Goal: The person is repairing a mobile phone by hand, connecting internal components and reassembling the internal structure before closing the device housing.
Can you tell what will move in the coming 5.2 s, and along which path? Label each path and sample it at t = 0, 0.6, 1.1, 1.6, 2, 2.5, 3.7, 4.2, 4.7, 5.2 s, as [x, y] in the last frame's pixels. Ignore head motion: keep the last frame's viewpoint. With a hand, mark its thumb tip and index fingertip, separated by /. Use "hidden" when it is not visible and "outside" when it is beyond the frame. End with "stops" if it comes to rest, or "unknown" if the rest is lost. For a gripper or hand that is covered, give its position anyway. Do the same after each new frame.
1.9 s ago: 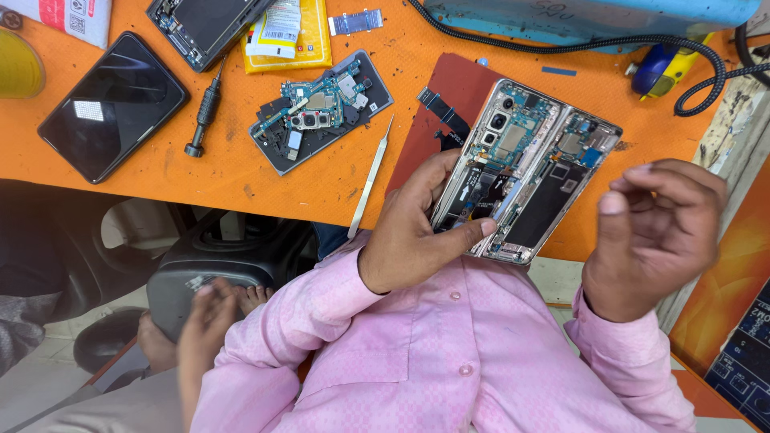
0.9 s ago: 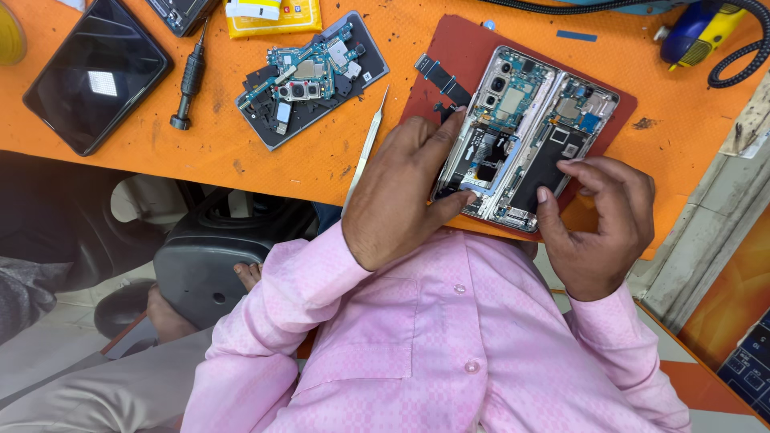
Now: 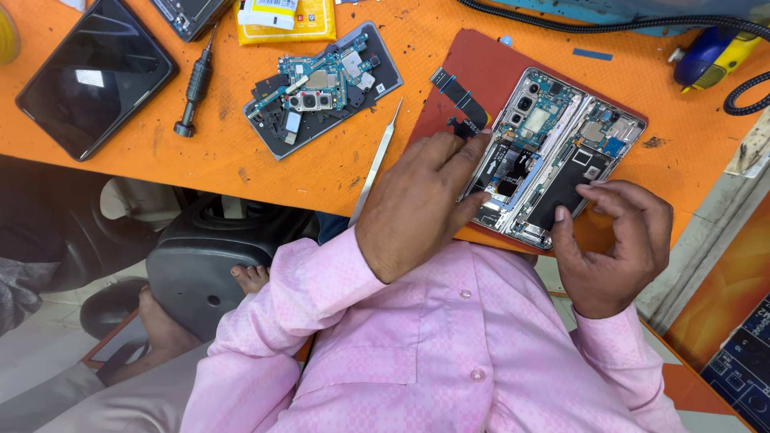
black flex ribbon cable: [466, 103] [466, 103] [466, 103] [466, 103] [466, 103] [464, 110] [504, 160] [493, 146] [581, 246] [620, 227]
left hand: [480, 202]/[484, 131] [481, 182]/[498, 138] [519, 185]/[525, 153] [506, 180]/[530, 162] [492, 192]/[529, 166] [437, 110]/[437, 66] [450, 185]/[456, 174] [501, 204]/[512, 175] [520, 250]/[538, 239] [497, 240]/[525, 233]
right hand: [562, 207]/[584, 195] [527, 185]/[546, 162] [540, 179]/[562, 131] [529, 199]/[553, 168] [522, 192]/[546, 165] [568, 182]/[581, 159] [582, 197]/[595, 169] [600, 210]/[586, 186] [553, 286]/[563, 228] [600, 229]/[607, 224]

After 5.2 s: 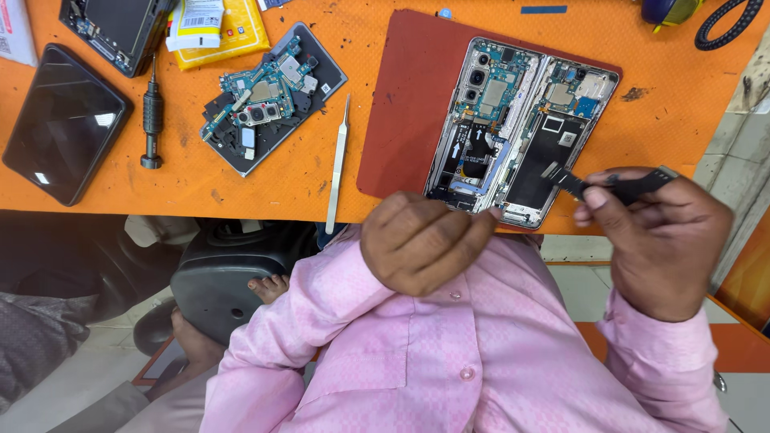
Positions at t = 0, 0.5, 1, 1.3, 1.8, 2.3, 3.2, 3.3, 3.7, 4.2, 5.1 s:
black flex ribbon cable: [616, 188] [583, 183] [574, 184] [571, 186] [568, 195] [551, 202] [554, 204] stops
left hand: [467, 222]/[490, 212] [479, 225]/[511, 197] [509, 230]/[524, 194] [497, 229]/[521, 197] [482, 211]/[512, 182] [481, 212]/[512, 179] [483, 214]/[512, 183] [483, 216]/[511, 184] [487, 215]/[514, 178] [486, 213]/[510, 175] [482, 210]/[512, 181]
right hand: [589, 194]/[597, 188] [562, 191]/[572, 177] [558, 190]/[564, 180] [552, 189]/[567, 182] [547, 197]/[561, 185] [536, 211]/[535, 175] [523, 193]/[534, 171] [524, 193]/[535, 172] [524, 195]/[539, 173] stops

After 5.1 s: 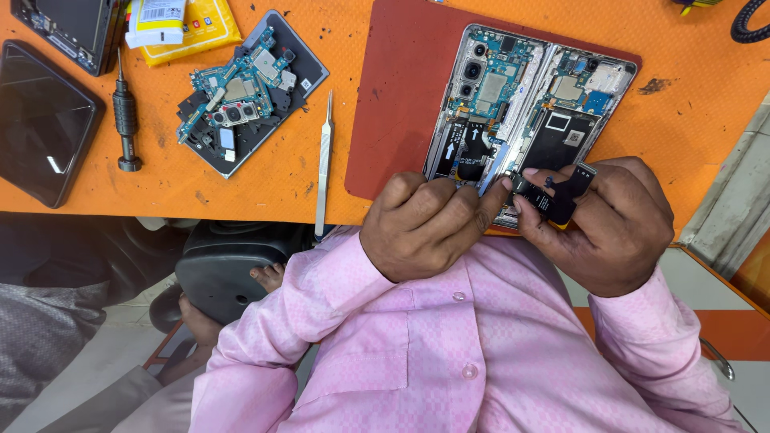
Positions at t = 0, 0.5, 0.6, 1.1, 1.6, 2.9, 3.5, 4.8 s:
opened foldable phone: [529, 127] [529, 127] [529, 127] [523, 133] [539, 144] [546, 159] [574, 167] [592, 197]
left hand: [474, 212]/[505, 181] [473, 211]/[503, 178] [473, 210]/[503, 178] [497, 237]/[502, 181] [475, 217]/[503, 198] [475, 227]/[497, 212] [509, 243]/[474, 160] [505, 265]/[482, 191]
right hand: [520, 193]/[538, 173] [621, 174]/[621, 152] [657, 166]/[656, 111] [661, 140]/[642, 93] [639, 152]/[661, 105] [528, 208]/[542, 167] [537, 226]/[563, 187] [535, 252]/[564, 209]

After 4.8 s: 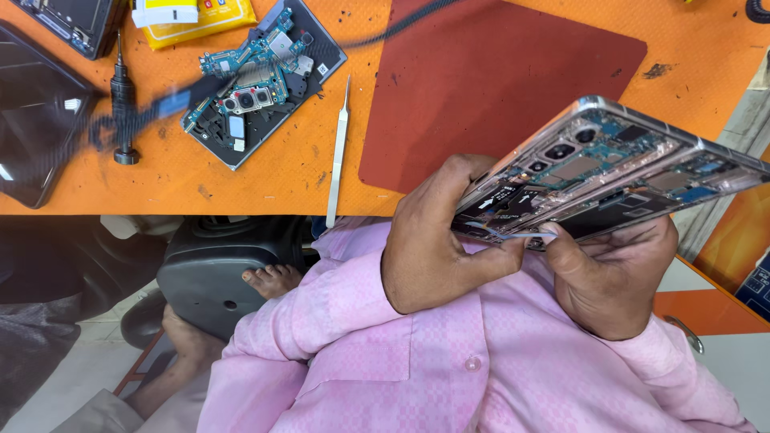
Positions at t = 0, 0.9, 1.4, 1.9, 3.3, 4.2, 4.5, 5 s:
opened foldable phone: [608, 174] [590, 165] [597, 179] [607, 193] [616, 195] [626, 202] [619, 184] [582, 162]
left hand: [522, 245]/[499, 173] [533, 257]/[483, 182] [540, 227]/[473, 171] [540, 239]/[476, 187] [529, 256]/[486, 185] [535, 251]/[499, 190] [534, 247]/[494, 171] [531, 227]/[478, 151]
right hand: [552, 231]/[575, 190] [535, 229]/[586, 175] [531, 231]/[605, 185] [541, 233]/[629, 172] [547, 235]/[601, 181] [554, 235]/[604, 181] [561, 233]/[603, 181] [532, 235]/[577, 185]

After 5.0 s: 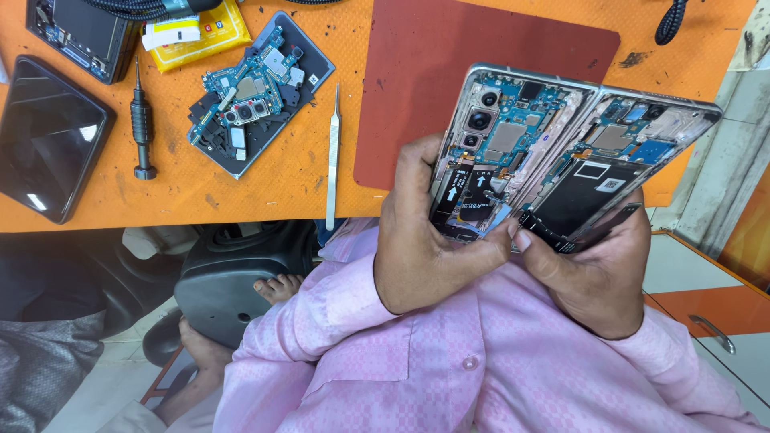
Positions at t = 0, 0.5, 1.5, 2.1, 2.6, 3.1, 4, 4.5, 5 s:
opened foldable phone: [563, 159] [581, 174] [554, 145] [550, 123] [547, 107] [548, 109] [547, 132] [556, 131] [558, 132]
black flex ribbon cable: [553, 238] [555, 235] [577, 232] [558, 209] [569, 205] [510, 181] [476, 190] [484, 195] [489, 199]
left hand: [517, 224]/[461, 153] [518, 255]/[467, 171] [510, 237]/[457, 127] [513, 236]/[477, 114] [514, 253]/[534, 195] [515, 212]/[522, 181] [423, 188]/[433, 150] [453, 196]/[476, 136] [457, 191]/[476, 143]
right hand: [522, 233]/[563, 183] [531, 224]/[573, 177] [721, 199]/[617, 124] [722, 157]/[583, 88] [705, 167]/[598, 91] [694, 177]/[622, 87] [510, 214]/[524, 129] [512, 223]/[530, 128] [510, 224]/[531, 132]

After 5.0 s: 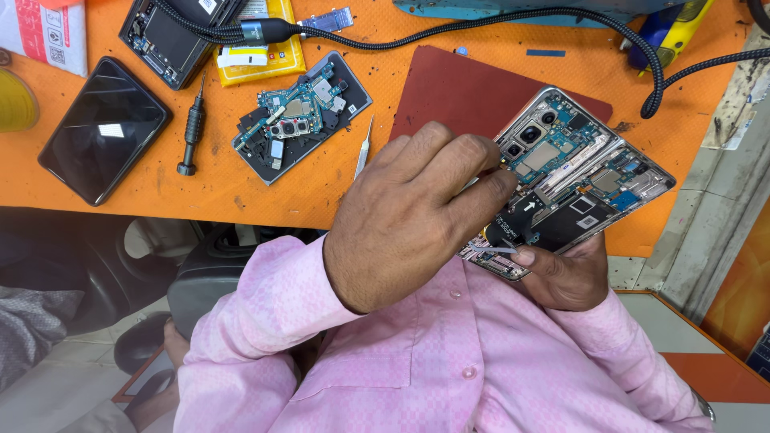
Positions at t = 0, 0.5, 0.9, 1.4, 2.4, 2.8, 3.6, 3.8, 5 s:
opened foldable phone: [562, 183] [560, 179] [559, 177] [552, 179] [561, 177] [558, 185] [547, 199] [528, 218] [560, 237]
black flex ribbon cable: [513, 224] [526, 220] [520, 212] [517, 215] [505, 210] [501, 219] [485, 243] [477, 248] hidden
left hand: [487, 215]/[506, 179] [489, 209]/[509, 166] [480, 222]/[489, 201] [481, 209]/[495, 177] [493, 256]/[473, 220] [490, 191]/[456, 145] [486, 221]/[479, 187] [483, 229]/[480, 193] [510, 265]/[506, 232]
right hand: [517, 255]/[539, 181] [514, 249]/[543, 175] [514, 247]/[538, 174] [509, 248]/[526, 179] [518, 238]/[539, 176] [512, 243]/[534, 188] [508, 261]/[533, 194] [564, 273]/[544, 186] [539, 265]/[546, 237]

